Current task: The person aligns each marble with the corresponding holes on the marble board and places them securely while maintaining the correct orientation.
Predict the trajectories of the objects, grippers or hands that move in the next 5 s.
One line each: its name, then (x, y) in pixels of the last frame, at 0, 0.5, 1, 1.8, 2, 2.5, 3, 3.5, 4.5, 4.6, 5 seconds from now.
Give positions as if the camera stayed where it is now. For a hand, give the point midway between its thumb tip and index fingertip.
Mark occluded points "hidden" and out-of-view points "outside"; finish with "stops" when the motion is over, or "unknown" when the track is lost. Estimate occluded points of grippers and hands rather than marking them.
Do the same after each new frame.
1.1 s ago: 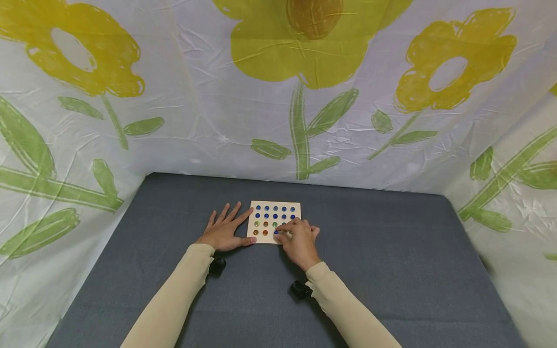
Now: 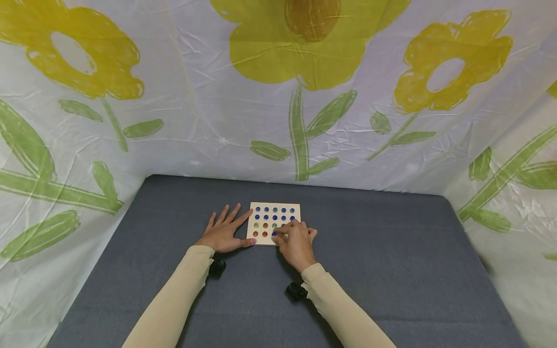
green swirl glass marble: hidden hidden hidden hidden (309, 228) (309, 228) (309, 228) (309, 229) (289, 234) (287, 234) (284, 234)
right hand: (268, 234) (268, 234) (278, 230) (299, 229) (302, 228) (303, 229) (302, 229) (302, 230) (283, 235) (281, 235) (278, 234)

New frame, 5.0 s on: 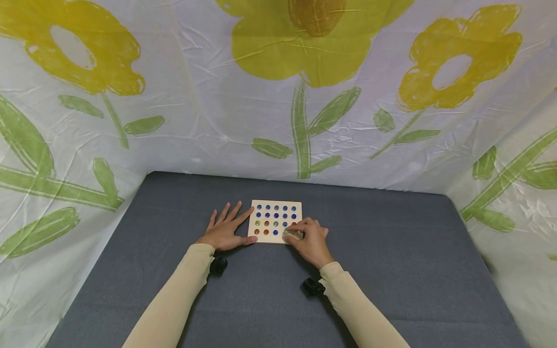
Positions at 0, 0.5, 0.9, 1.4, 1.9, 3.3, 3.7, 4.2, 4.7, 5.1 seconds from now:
teal swirl glass marble: (306, 226) (306, 226) (306, 226) (306, 226) (306, 226) (306, 226) (306, 225) (306, 226) (296, 233) (294, 233)
right hand: (279, 233) (279, 233) (279, 233) (289, 229) (297, 226) (298, 227) (299, 227) (298, 227) (290, 234) (288, 234)

